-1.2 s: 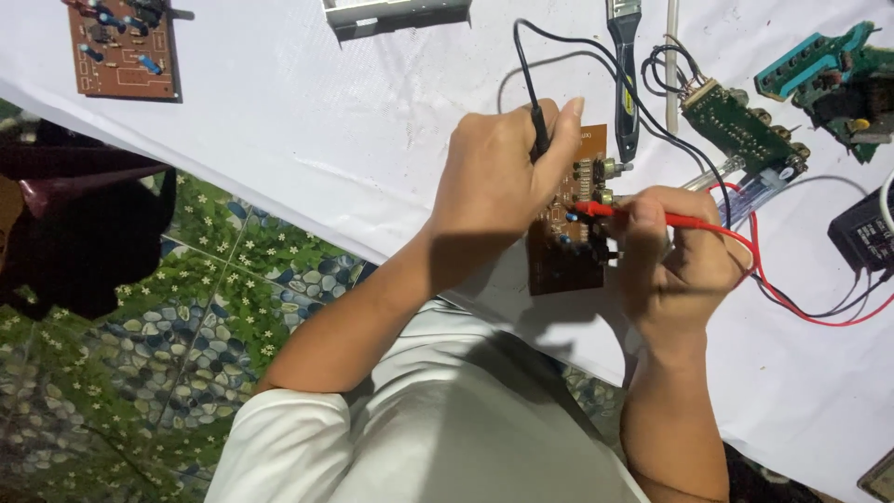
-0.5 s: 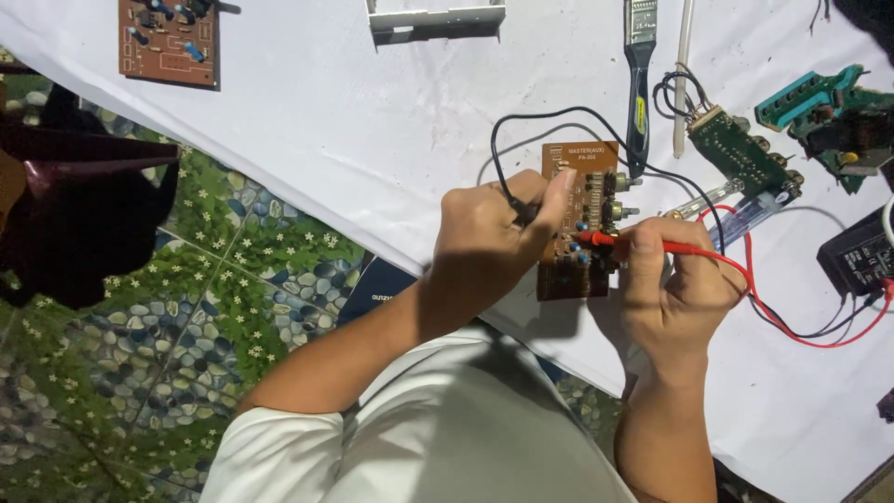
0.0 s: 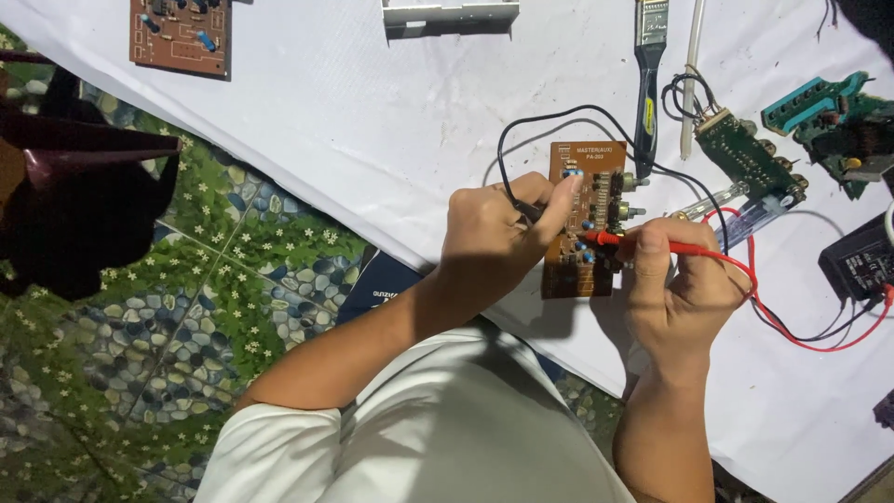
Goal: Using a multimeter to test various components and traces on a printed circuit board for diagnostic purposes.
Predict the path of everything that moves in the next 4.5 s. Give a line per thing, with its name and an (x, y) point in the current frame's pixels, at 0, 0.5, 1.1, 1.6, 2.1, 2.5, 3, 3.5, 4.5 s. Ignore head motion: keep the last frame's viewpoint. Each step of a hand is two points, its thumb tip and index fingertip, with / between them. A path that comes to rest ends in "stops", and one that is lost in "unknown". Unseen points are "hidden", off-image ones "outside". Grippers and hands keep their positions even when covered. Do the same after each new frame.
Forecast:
red multimeter probe: (650, 245) (647, 245) (650, 246) (655, 244) (653, 246) (647, 251) (640, 250) (640, 250) (644, 266)
left hand: (567, 194)/(592, 183) (571, 201)/(587, 190) (568, 197)/(577, 191) (575, 197)/(546, 241) (575, 202)/(570, 209) (570, 199)/(537, 251) (573, 203)/(540, 251) (564, 206)/(528, 248) (548, 199)/(567, 199)
right hand: (653, 227)/(641, 237) (651, 225)/(639, 233) (656, 228)/(645, 235) (654, 224)/(644, 234) (651, 225)/(639, 238) (646, 233)/(635, 245) (639, 230)/(628, 237) (641, 231)/(634, 241) (647, 252)/(649, 279)

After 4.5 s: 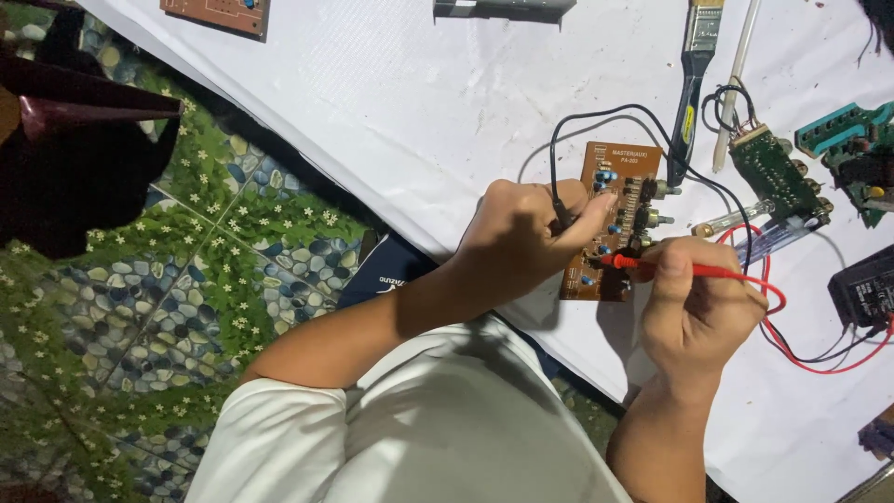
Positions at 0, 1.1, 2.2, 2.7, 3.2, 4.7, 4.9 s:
red multimeter probe: (669, 267) (651, 326) (774, 281) (730, 296) (700, 341) (744, 233) (736, 194)
black multimeter probe: (566, 218) (574, 220) (576, 185) (572, 185) (568, 213) (579, 140) (571, 125)
left hand: (578, 193)/(602, 194) (606, 197)/(574, 237) (629, 157)/(614, 200) (619, 153)/(597, 202) (619, 176)/(593, 230) (631, 107)/(605, 165) (621, 89)/(598, 151)
right hand: (674, 254)/(673, 281) (646, 307)/(631, 302) (805, 277)/(783, 267) (757, 296)/(740, 289) (722, 339)/(688, 329) (752, 223)/(740, 219) (742, 186)/(730, 181)

